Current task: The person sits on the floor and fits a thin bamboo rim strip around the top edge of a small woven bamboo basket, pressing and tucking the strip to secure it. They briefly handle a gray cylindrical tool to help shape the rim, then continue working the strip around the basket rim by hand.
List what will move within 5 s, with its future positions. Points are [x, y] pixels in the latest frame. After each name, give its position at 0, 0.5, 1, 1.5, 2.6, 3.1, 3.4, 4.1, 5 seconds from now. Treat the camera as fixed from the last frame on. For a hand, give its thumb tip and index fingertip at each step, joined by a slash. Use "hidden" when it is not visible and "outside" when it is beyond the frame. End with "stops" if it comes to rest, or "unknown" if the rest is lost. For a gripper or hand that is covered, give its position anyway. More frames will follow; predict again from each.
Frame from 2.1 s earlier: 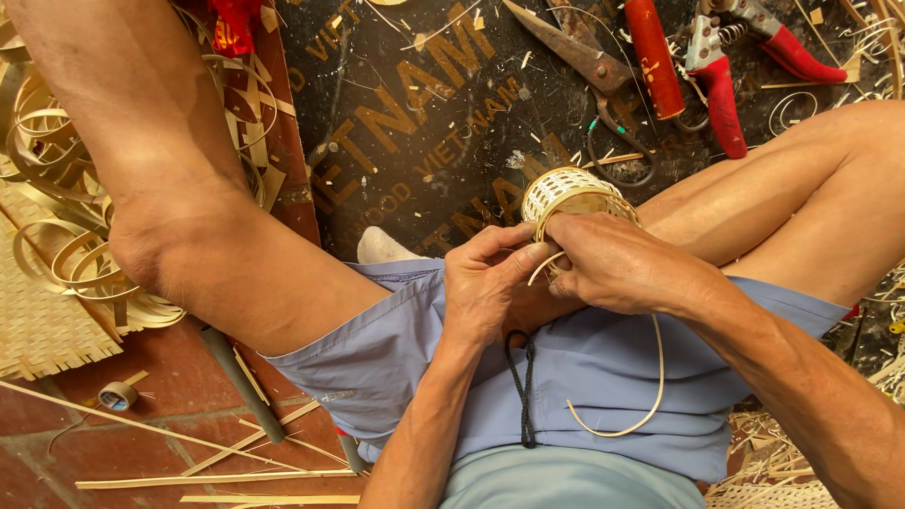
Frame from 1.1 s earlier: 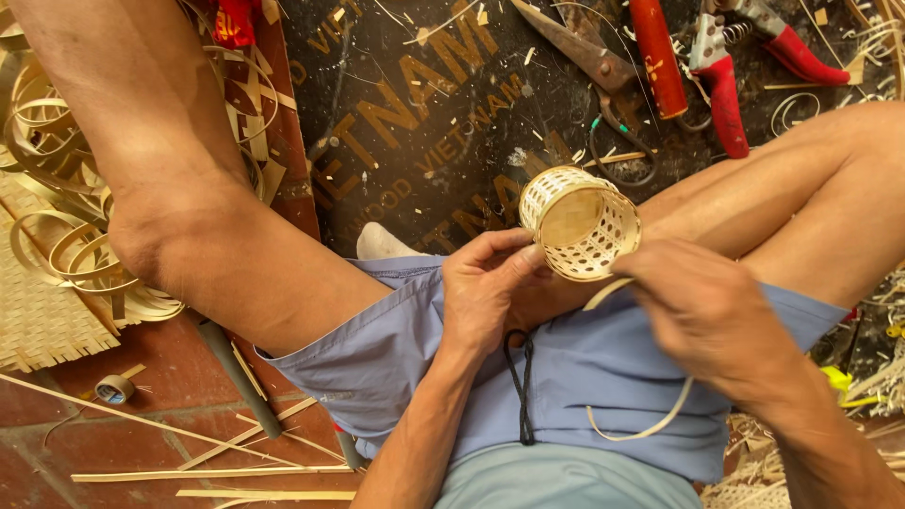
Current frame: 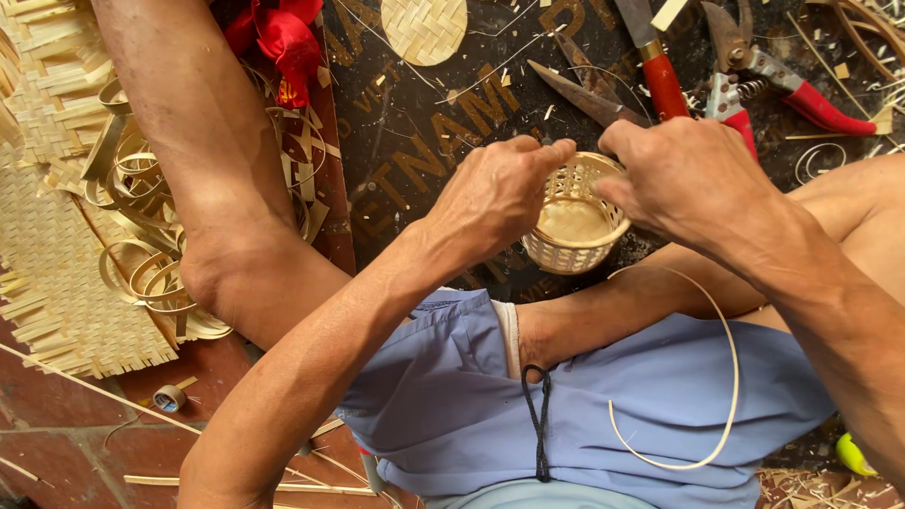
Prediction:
small woven bamboo basket: [575, 215] [580, 264] [577, 277] [574, 289] [567, 317] [595, 381] [604, 379] [621, 385] [604, 384]
thin curved bamboo rim strip: [734, 353] [738, 363] [745, 388] [744, 397] [734, 379] [703, 282] [708, 286] [721, 296] [659, 245]
left hand: [536, 176]/[571, 143] [549, 231]/[550, 219] [545, 244]/[571, 213] [541, 253]/[551, 247] [536, 283]/[566, 264] [560, 352]/[578, 312] [581, 396]/[564, 344] [596, 408]/[590, 356] [575, 365]/[561, 360]
right hand: [602, 188]/[620, 155] [597, 231]/[607, 210] [602, 243]/[608, 219] [593, 253]/[591, 237] [593, 290]/[573, 267] [601, 344]/[603, 316] [628, 367]/[617, 338] [652, 373]/[647, 361] [654, 361]/[651, 342]

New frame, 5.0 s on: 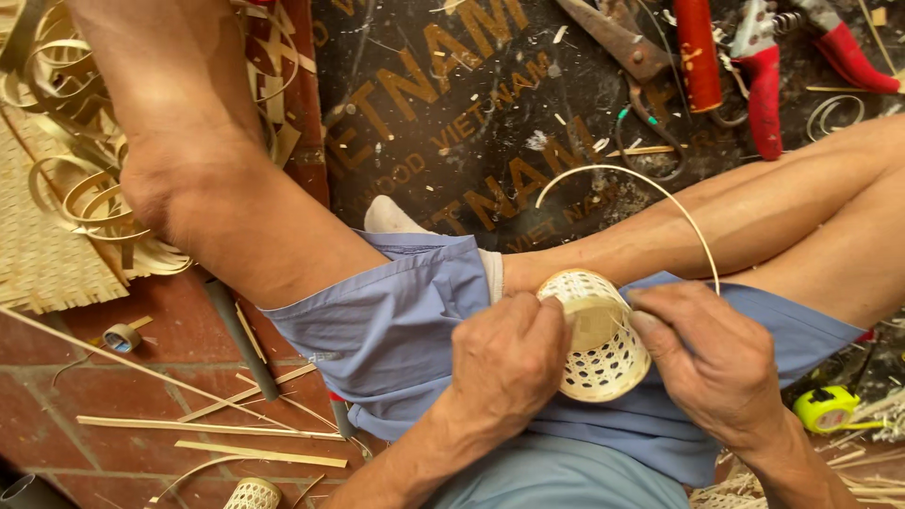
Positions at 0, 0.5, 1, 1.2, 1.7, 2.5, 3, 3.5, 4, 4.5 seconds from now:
small woven bamboo basket: [594, 335] [521, 210] [527, 173] [522, 172] [519, 188] [533, 221] [521, 214] [518, 208] [521, 212] [538, 217]
thin curved bamboo rim strip: [665, 194] [422, 58] [422, 58] [422, 58] [422, 58] [422, 58] [422, 58] [422, 58] [544, 73] [574, 322]
left hand: [565, 316]/[551, 310] [492, 245]/[475, 206] [496, 106]/[495, 107] [500, 101]/[493, 114] [483, 174]/[478, 174] [502, 189]/[492, 190] [485, 205]/[475, 181] [404, 278]/[412, 273] [486, 199]/[484, 176] [504, 191]/[503, 181]
right hand: [646, 315]/[645, 295] [576, 195]/[568, 168] [535, 111]/[556, 81] [539, 81]/[547, 69] [535, 163]/[547, 144] [549, 215]/[551, 195] [562, 144]/[562, 131] [517, 24]/[510, 12] [617, 100]/[579, 62] [581, 192]/[585, 185]

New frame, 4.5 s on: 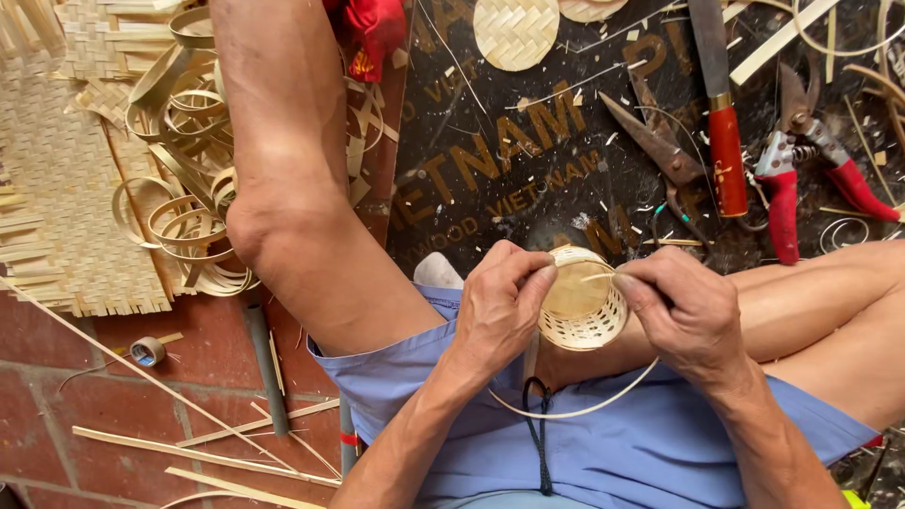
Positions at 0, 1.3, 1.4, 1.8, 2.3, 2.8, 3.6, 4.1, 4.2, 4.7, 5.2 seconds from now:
small woven bamboo basket: [580, 298] [587, 304] stops
thin curved bamboo rim strip: [608, 402] [710, 485] outside outside [728, 471] [651, 416] [669, 406] [677, 398] [677, 397] [696, 399] [661, 468]
left hand: [552, 271]/[550, 261] [540, 460]/[552, 438] [562, 478]/[577, 462] outside/[666, 497] [576, 341]/[571, 330] [561, 299]/[562, 279] [563, 299]/[566, 289] [566, 295]/[568, 288] [566, 296]/[568, 289] [566, 296]/[565, 292] [562, 293]/[559, 288]
right hand: [621, 282]/[626, 276] [781, 310]/[783, 301] [808, 348]/[814, 328] outside/[710, 484] [620, 344]/[621, 331] [599, 294]/[608, 289] [595, 297]/[603, 293] [600, 300]/[604, 295] [599, 302]/[603, 296] [589, 300]/[586, 282] [606, 293]/[608, 285]

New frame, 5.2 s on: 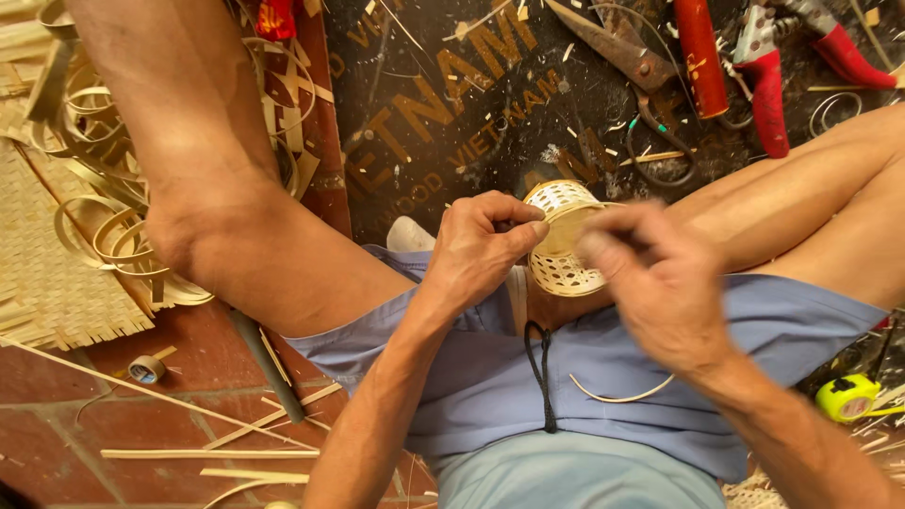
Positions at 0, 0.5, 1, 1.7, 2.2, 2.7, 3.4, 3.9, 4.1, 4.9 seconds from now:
thin curved bamboo rim strip: [665, 382] [733, 241] [720, 242] [697, 352] [709, 334] [698, 340] [732, 349] [756, 248] [736, 184] [752, 158]
left hand: [540, 225]/[538, 221] [532, 247]/[535, 236] [534, 252]/[536, 242] [525, 259]/[525, 250] [539, 229]/[538, 218] [546, 216]/[540, 211] [523, 252]/[521, 246] [526, 249]/[523, 243] [540, 263]/[538, 245] [552, 264]/[551, 243]
right hand: [582, 216]/[583, 206] [549, 235]/[545, 219] [546, 253]/[542, 237] [561, 227]/[559, 207] [581, 206]/[579, 201] [570, 213]/[576, 206] [552, 224]/[554, 212] [545, 223]/[554, 207] [557, 260]/[552, 244] [584, 258]/[580, 245]

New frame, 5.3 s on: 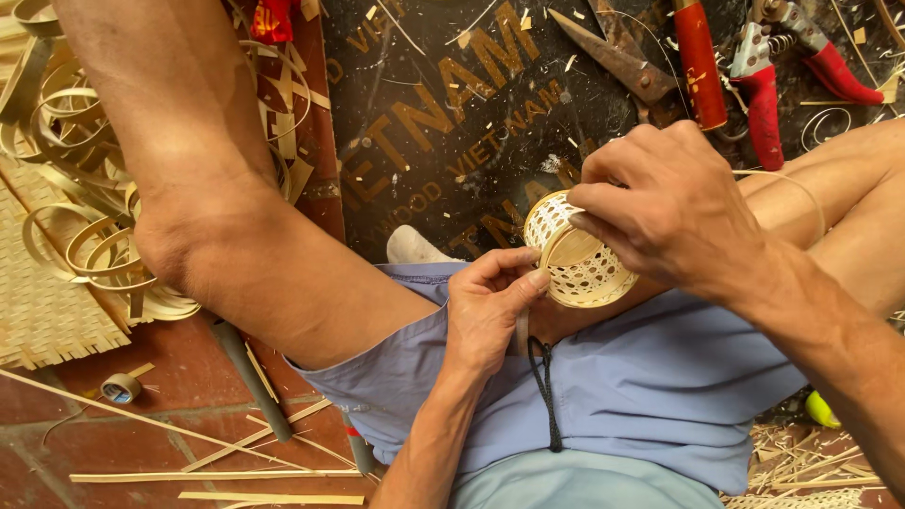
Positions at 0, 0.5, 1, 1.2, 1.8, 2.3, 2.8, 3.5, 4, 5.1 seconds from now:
small woven bamboo basket: [580, 250] [577, 257] [569, 272] [572, 274] [573, 259] [576, 250] [587, 249] [593, 243] [591, 242] [586, 229]
thin curved bamboo rim strip: [771, 174] [721, 209] [721, 240] [709, 254] [699, 213] [711, 191] [713, 178] [720, 189] [705, 155] [735, 154]
left hand: [542, 277]/[540, 255] [529, 298]/[525, 279] [526, 317]/[516, 302] [528, 320]/[522, 296] [539, 304]/[532, 280] [546, 295]/[539, 271] [551, 289]/[546, 264] [555, 282]/[549, 258] [549, 276]/[544, 251] [557, 274]/[551, 249]
right hand: [578, 226]/[584, 205] [616, 318]/[619, 293] [645, 316]/[631, 284] [674, 324]/[673, 298] [622, 344]/[622, 321] [618, 323]/[614, 309] [675, 282]/[652, 259] [694, 252]/[685, 233] [597, 315]/[595, 295] [586, 293]/[585, 278]

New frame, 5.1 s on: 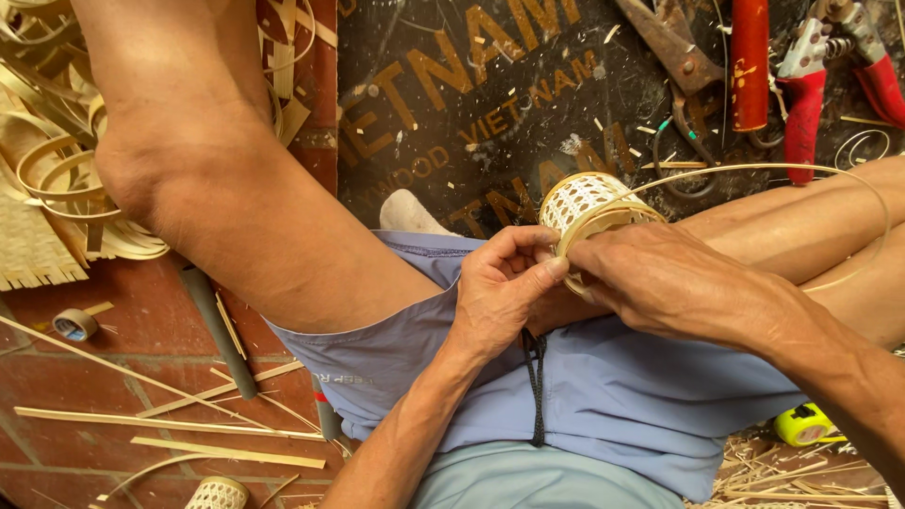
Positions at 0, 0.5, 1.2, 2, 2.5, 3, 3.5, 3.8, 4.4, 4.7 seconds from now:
small woven bamboo basket: [597, 223] [602, 226] [621, 181] [628, 185] [621, 198] [622, 205] [633, 225] [607, 236] [600, 265] [601, 270]
thin curved bamboo rim strip: [771, 165] [783, 161] [834, 25] [792, 44] [776, 68] [763, 73] [780, 82] [769, 79] [738, 115] [747, 121]
left hand: [559, 266]/[556, 239] [568, 277]/[559, 223] [613, 104]/[629, 91] [613, 117]/[621, 114] [609, 133]/[624, 120] [614, 140]/[622, 135] [612, 176]/[624, 158] [601, 172]/[602, 159] [581, 200]/[589, 187] [576, 209]/[585, 199]
right hand: [587, 290]/[588, 274] [597, 284]/[593, 261] [658, 132]/[674, 115] [663, 141]/[653, 109] [661, 166]/[650, 134] [664, 171]/[655, 143] [658, 187]/[671, 160] [642, 189]/[635, 165] [635, 217]/[617, 200] [637, 222]/[619, 208]

